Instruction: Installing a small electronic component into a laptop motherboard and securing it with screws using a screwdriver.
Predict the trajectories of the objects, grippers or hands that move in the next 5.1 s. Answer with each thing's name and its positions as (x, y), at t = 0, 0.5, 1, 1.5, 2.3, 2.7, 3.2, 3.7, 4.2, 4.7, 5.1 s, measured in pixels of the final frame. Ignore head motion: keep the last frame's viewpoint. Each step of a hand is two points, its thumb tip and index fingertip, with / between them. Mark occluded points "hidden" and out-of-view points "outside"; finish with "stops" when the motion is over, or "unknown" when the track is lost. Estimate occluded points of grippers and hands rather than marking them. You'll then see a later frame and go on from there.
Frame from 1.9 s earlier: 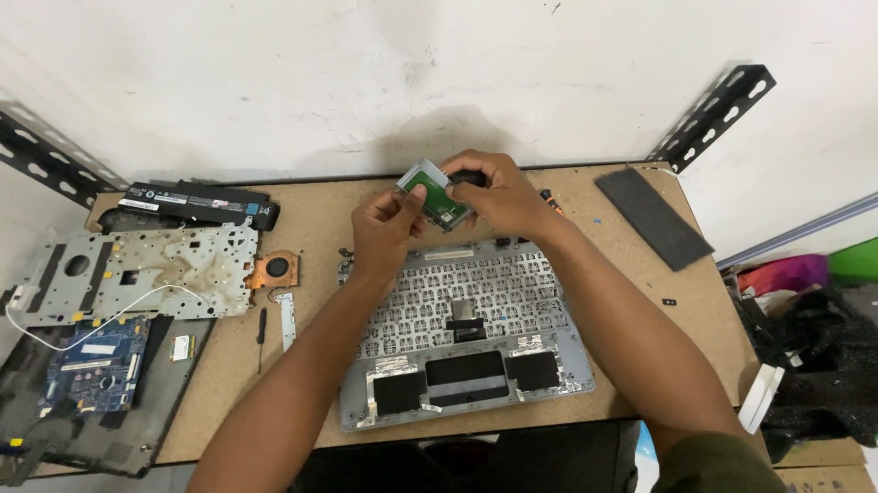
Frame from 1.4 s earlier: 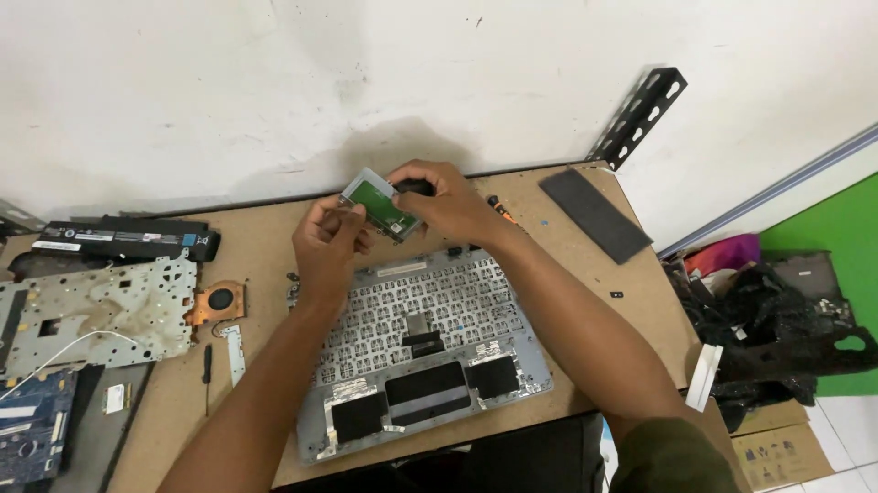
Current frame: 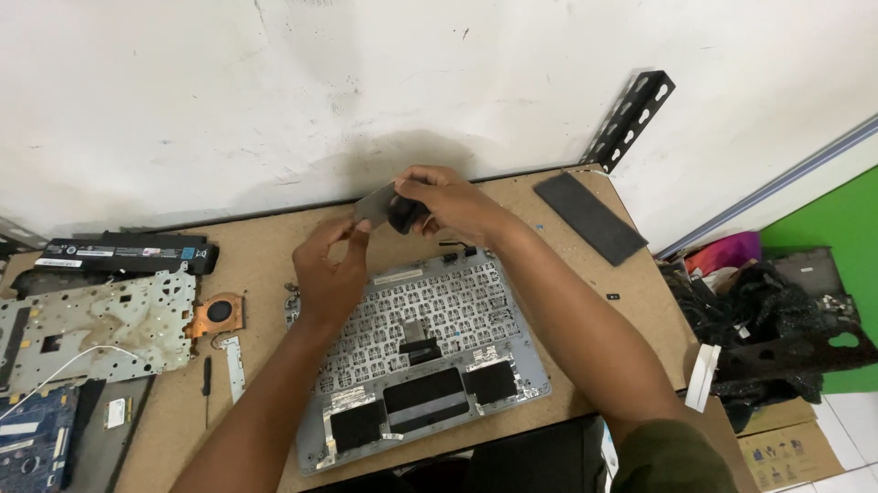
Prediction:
silver touchpad with green circuit board: (377, 205) (368, 216) (374, 225) (368, 218) (366, 216) (354, 211) (356, 214) (377, 225) (392, 233) (378, 221) (346, 204)
small black foam wipe: (406, 212) (393, 180) (376, 209) (381, 220) (373, 214) (358, 221) (364, 225) (386, 223) (396, 203) (399, 197) (378, 232)
left hand: (363, 218)/(370, 220) (367, 217)/(375, 223) (375, 231)/(381, 219) (361, 225)/(369, 219) (374, 223)/(383, 221) (354, 222)/(367, 213) (357, 223)/(360, 215) (383, 244)/(381, 222) (392, 253)/(392, 228) (371, 237)/(375, 222) (351, 221)/(351, 210)
right hand: (396, 185)/(391, 201) (392, 179)/(368, 156) (377, 208)/(364, 196) (397, 213)/(381, 214) (392, 217)/(360, 189) (358, 227)/(342, 201) (382, 227)/(357, 228) (392, 223)/(369, 217) (401, 202)/(385, 195) (391, 195)/(381, 189) (380, 233)/(367, 230)

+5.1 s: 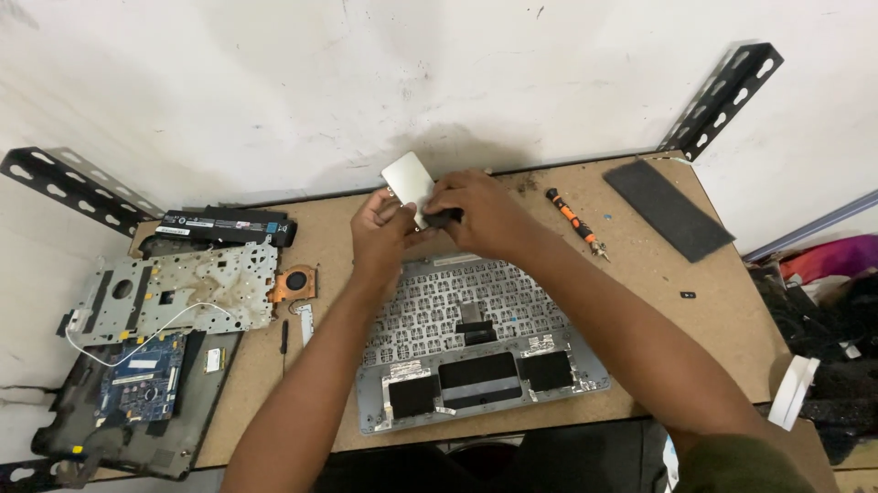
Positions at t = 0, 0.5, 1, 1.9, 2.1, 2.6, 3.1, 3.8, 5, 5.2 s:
silver touchpad with green circuit board: (412, 188) (405, 191) (407, 197) (411, 200) (405, 196) (407, 206) (407, 203) (412, 203) (419, 201) (420, 193)
small black foam wipe: (440, 216) (434, 216) (441, 203) (438, 211) (457, 205) (438, 207) (444, 204) (473, 182) (444, 195) (433, 212)
left hand: (415, 204)/(416, 193) (408, 198)/(405, 194) (410, 196)/(408, 193) (418, 204)/(409, 193) (409, 197)/(396, 188) (414, 198)/(409, 190) (403, 195)/(408, 187) (412, 206)/(407, 186) (388, 186)/(424, 187) (399, 195)/(433, 199)
right hand: (442, 217)/(430, 214) (431, 220)/(426, 214) (441, 206)/(429, 196) (437, 218)/(434, 218) (456, 204)/(449, 208) (433, 206)/(427, 211) (435, 202)/(430, 200) (459, 181)/(453, 179) (440, 199)/(431, 186) (429, 218)/(419, 205)

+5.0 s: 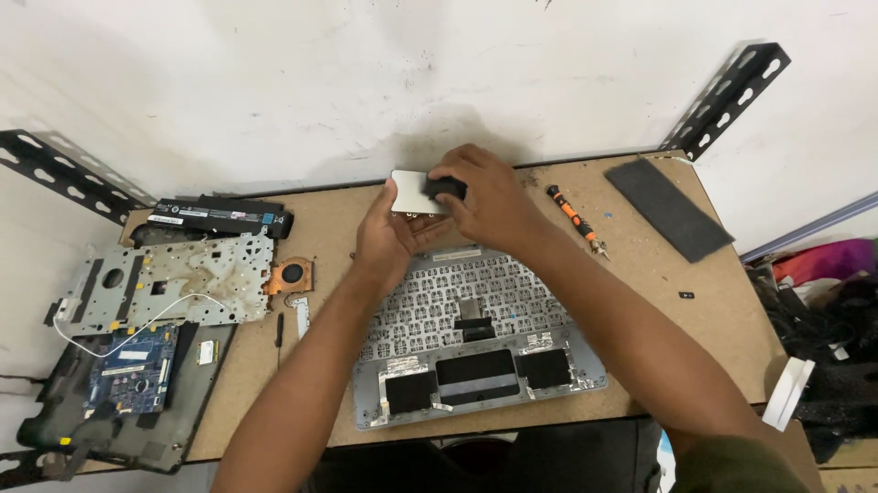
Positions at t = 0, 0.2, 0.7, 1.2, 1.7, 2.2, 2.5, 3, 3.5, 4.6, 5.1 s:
silver touchpad with green circuit board: (418, 193) (419, 186) (421, 187) (419, 202) (424, 205) (440, 203) (418, 208) (426, 204) (423, 212) (436, 186) (430, 172)
small black foam wipe: (444, 188) (433, 205) (443, 201) (440, 203) (445, 194) (469, 164) (448, 186) (453, 182) hidden (435, 185) (431, 189)
left hand: (387, 177)/(423, 179) (398, 187)/(432, 192) (424, 195)/(438, 185) (449, 216)/(445, 180) (445, 217)/(449, 185) (424, 198)/(433, 188) (414, 191)/(414, 199) (410, 186)/(414, 197) (417, 189)/(425, 197) (427, 198)/(431, 190) (417, 191)/(425, 192)
right hand: (440, 192)/(431, 179) (428, 211)/(419, 198) (433, 205)/(423, 188) (426, 201)/(421, 190) (431, 196)/(423, 181) (457, 161)/(449, 150) (435, 185)/(425, 168) (454, 182)/(439, 175) (435, 196)/(421, 189) (441, 186)/(427, 173) (432, 199)/(425, 178)

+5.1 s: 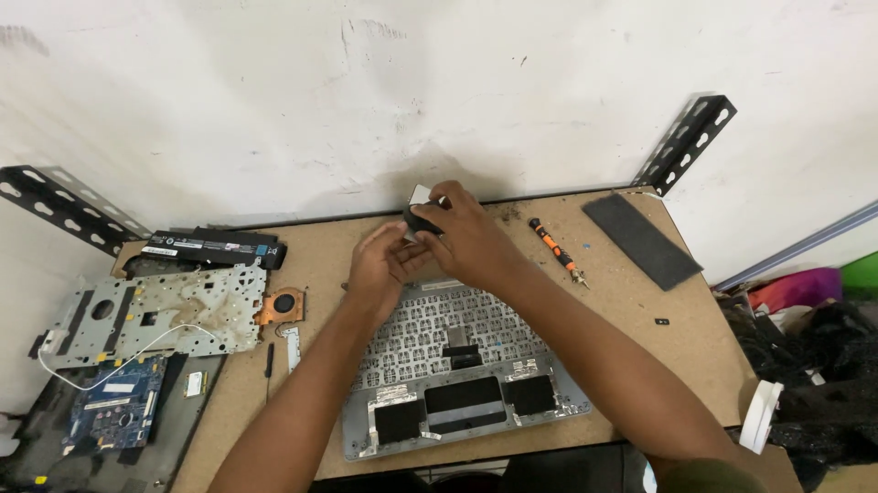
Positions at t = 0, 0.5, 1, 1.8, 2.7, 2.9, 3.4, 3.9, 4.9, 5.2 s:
silver touchpad with green circuit board: (418, 207) (414, 215) (430, 225) (431, 235) (420, 226) (424, 229) (419, 233) (395, 233) (371, 245) (368, 245)
small black foam wipe: (420, 222) (423, 241) (457, 199) (444, 209) (441, 208) (435, 216) (440, 205) (593, 141) (630, 207) (628, 206)
left hand: (407, 224)/(414, 225) (407, 226)/(411, 228) (425, 236)/(423, 219) (428, 245)/(427, 219) (421, 237)/(414, 219) (426, 243)/(420, 215) (422, 235)/(414, 226) (396, 227)/(390, 212) (354, 217)/(381, 235) (348, 211)/(378, 233)
right hand: (421, 232)/(414, 212) (434, 244)/(422, 242) (455, 202)/(445, 189) (439, 215)/(426, 198) (439, 208)/(422, 198) (436, 217)/(424, 207) (446, 212)/(429, 199) (579, 145)/(585, 123) (627, 208)/(629, 192) (623, 208)/(625, 194)

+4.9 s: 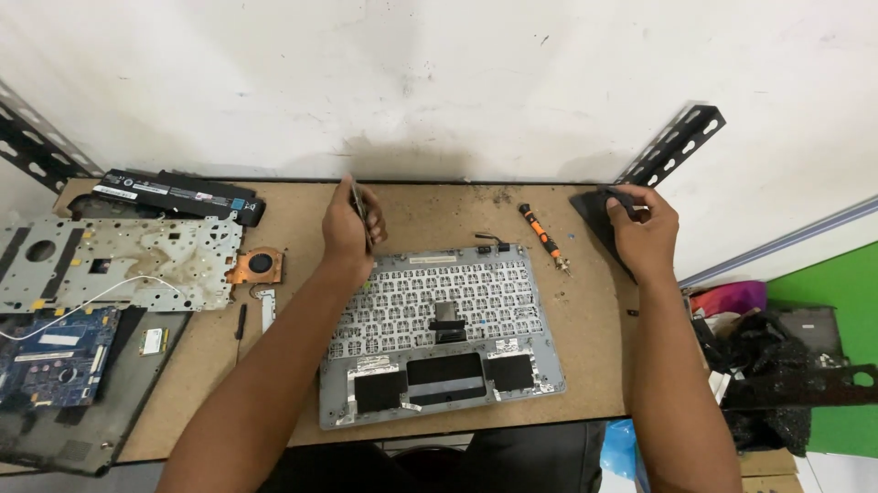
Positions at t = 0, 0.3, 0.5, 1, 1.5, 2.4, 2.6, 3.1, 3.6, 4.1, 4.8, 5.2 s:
silver touchpad with green circuit board: (361, 212) (358, 211) (365, 215) (372, 218) (352, 228) (341, 241) (339, 243) (329, 253) (325, 256) (323, 252) (332, 250) (332, 248)
small black foam wipe: (617, 204) (616, 203) (616, 203) (612, 205) (610, 212) (616, 211) (615, 211) (611, 207) (597, 211) (586, 210) (583, 212) (577, 215)
left hand: (345, 181)/(373, 202) (340, 173)/(371, 201) (349, 167)/(381, 206) (351, 167)/(385, 208) (337, 189)/(370, 222) (320, 191)/(364, 228) (315, 191)/(362, 231) (307, 192)/(355, 239) (293, 193)/(355, 236) (287, 192)/(355, 234) (296, 190)/(361, 230) (301, 191)/(360, 229)
right hand: (614, 204)/(618, 189) (611, 204)/(614, 190) (609, 203)/(612, 191) (608, 204)/(614, 190) (606, 209)/(612, 196) (614, 207)/(619, 195) (612, 207)/(619, 195) (611, 207)/(616, 193) (600, 208)/(605, 195) (586, 211)/(589, 198) (580, 215)/(580, 197) (574, 221)/(572, 204)

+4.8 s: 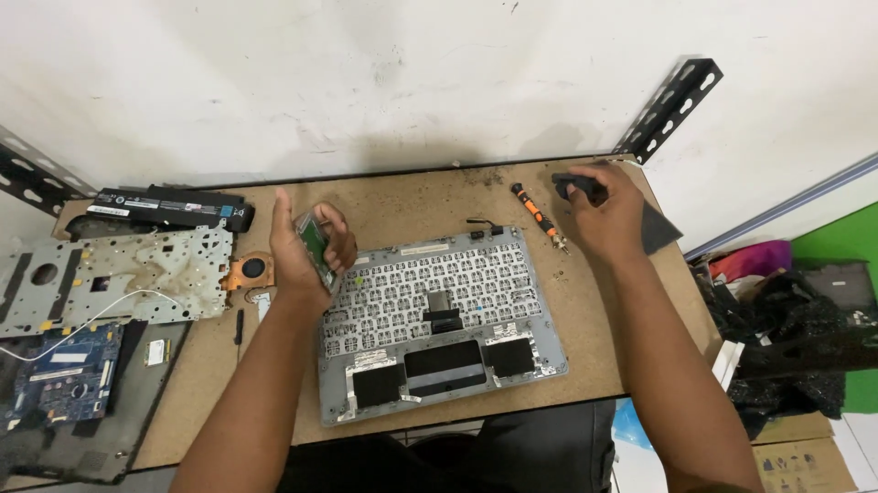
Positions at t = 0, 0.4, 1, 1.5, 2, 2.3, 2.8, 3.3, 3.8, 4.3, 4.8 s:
silver touchpad with green circuit board: (317, 248) (317, 246) (312, 242) (312, 237) (276, 243) (259, 282) (277, 326) (277, 329) (279, 327) (283, 303) (304, 284)
small black foam wipe: (576, 186) (570, 189) (572, 194) (559, 205) (579, 197) stops
orange and black screwdriver: (539, 216) (539, 216) (539, 216) (539, 216) (535, 210) (533, 205) (546, 225) (549, 219) (556, 216) (558, 210) (541, 218)
gray laptop keyboard chassis: (439, 322) (439, 322) (439, 322) (439, 322) (439, 322) (439, 322) (439, 324) (439, 322) (435, 316) (430, 296) (428, 295)
left hand: (274, 191)/(344, 226) (279, 192)/(343, 225) (276, 192)/(336, 216) (270, 183)/(329, 201) (294, 188)/(288, 210) (306, 266)/(290, 264) (327, 324)/(311, 317) (320, 315)/(305, 309) (321, 304)/(308, 296) (325, 283)/(308, 279) (347, 265)/(326, 259)
right hand: (572, 190)/(570, 171) (567, 196)/(562, 178) (563, 195)/(567, 180) (538, 195)/(534, 184) (527, 219)/(523, 200) (534, 217)/(524, 193) (530, 236)/(521, 230) (530, 237)/(523, 228) (533, 237)/(528, 234) (532, 223)/(526, 226) (515, 214)/(507, 207)

